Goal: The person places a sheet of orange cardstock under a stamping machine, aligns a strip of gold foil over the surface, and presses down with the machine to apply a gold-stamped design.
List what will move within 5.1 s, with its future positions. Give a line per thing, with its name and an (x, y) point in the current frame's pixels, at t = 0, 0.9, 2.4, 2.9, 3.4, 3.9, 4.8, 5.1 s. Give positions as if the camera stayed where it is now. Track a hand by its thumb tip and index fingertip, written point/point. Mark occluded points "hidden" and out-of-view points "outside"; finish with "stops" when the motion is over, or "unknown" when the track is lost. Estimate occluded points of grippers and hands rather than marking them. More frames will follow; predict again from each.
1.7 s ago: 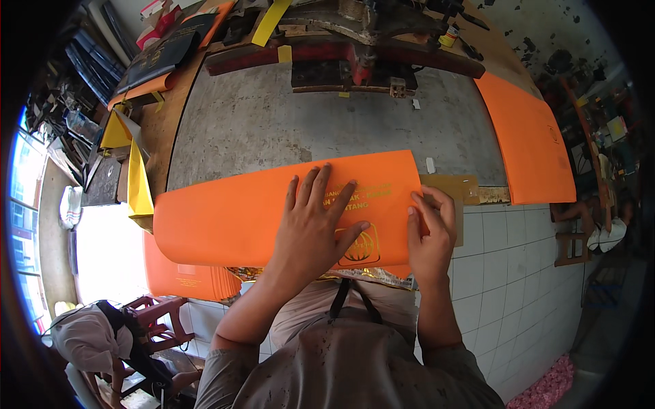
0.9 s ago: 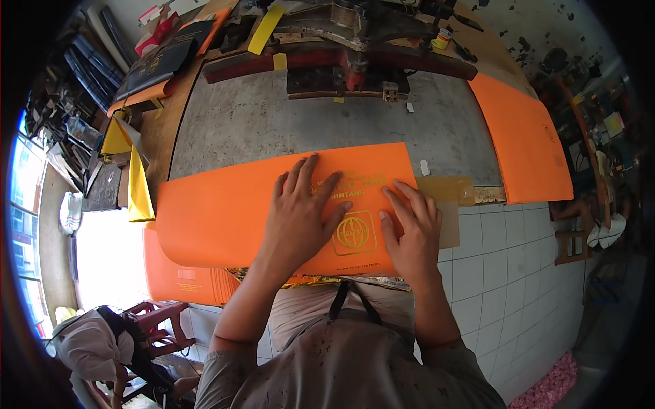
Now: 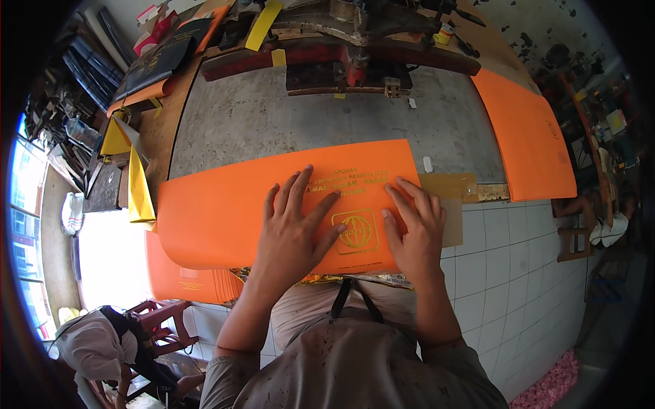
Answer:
left hand: (339, 226)/(333, 193) (349, 206)/(335, 170) (342, 211)/(326, 169) (361, 214)/(345, 172) (318, 220)/(300, 177) (320, 224)/(300, 181) (318, 224)/(301, 188) (318, 226)/(306, 193)

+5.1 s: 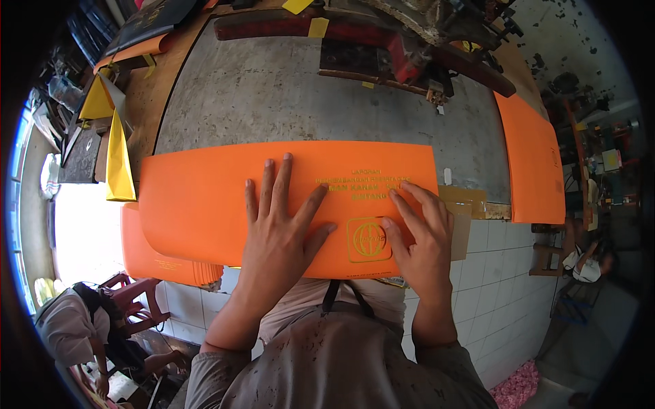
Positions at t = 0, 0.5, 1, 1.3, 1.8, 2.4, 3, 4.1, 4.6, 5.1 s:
orange cover sheet with gold print: (288, 206) (290, 206) (288, 207) (289, 208) (303, 212) (302, 282) (308, 310) (321, 318) stops
left hand: (327, 226)/(318, 188) (327, 225)/(319, 187) (326, 225)/(319, 188) (326, 222)/(321, 191) (331, 230)/(330, 214) (230, 309)/(312, 255) (270, 321)/(294, 294) (279, 339)/(309, 301) (282, 338)/(312, 299) (284, 336)/(316, 300)
right hand: (384, 224)/(394, 196) (361, 228)/(365, 200) (398, 226)/(413, 198) (418, 228)/(443, 202) (436, 238)/(442, 202) (424, 335)/(418, 333) (400, 366)/(399, 367) (410, 363)/(411, 364) (411, 362)/(414, 363) (416, 362)/(414, 365)

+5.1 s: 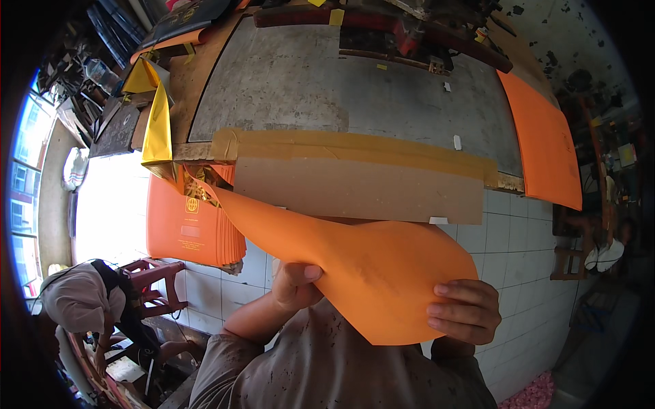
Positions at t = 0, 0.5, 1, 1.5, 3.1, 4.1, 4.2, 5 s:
orange cover sheet with gold print: (340, 260) (340, 260) (341, 259) (341, 260) (391, 203) (388, 166) (391, 165) (526, 145)
left hand: (299, 279)/(334, 241) (302, 278)/(336, 240) (300, 278)/(335, 233) (301, 282)/(335, 238) (219, 151)/(197, 155) (226, 198)/(220, 194) (224, 198)/(220, 195) (478, 191)/(460, 141)
right hand: (434, 317)/(432, 320) (437, 320)/(432, 320) (437, 320)/(430, 320) (436, 322)/(430, 321) (553, 194)/(552, 180) (500, 173)/(496, 169) (501, 174)/(497, 170) (560, 142)/(571, 134)

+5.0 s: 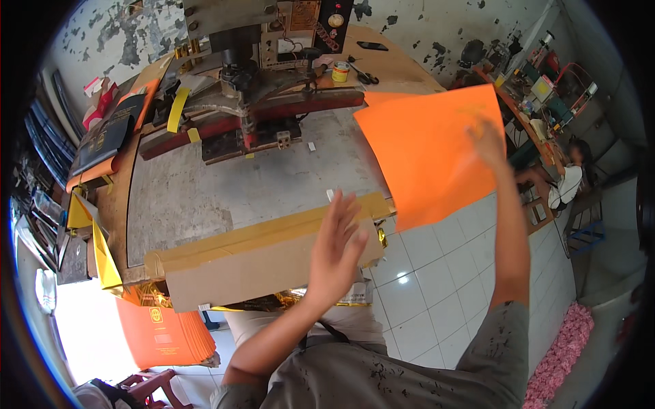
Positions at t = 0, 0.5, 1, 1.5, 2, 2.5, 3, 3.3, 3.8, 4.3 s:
orange cover sheet with gold print: (432, 151) (447, 141) stops
left hand: (363, 233)/(336, 195) (181, 292)/(164, 275) (169, 297)/(161, 271) (169, 299)/(164, 273) (174, 310)/(165, 273) (174, 311)/(161, 276) (201, 322)/(184, 321) (193, 321)/(178, 321) (187, 324)/(175, 325) (177, 325)/(175, 324)
right hand: (465, 130)/(475, 116) (436, 139)/(446, 127) (435, 139)/(445, 126) (396, 180)/(398, 166) stops

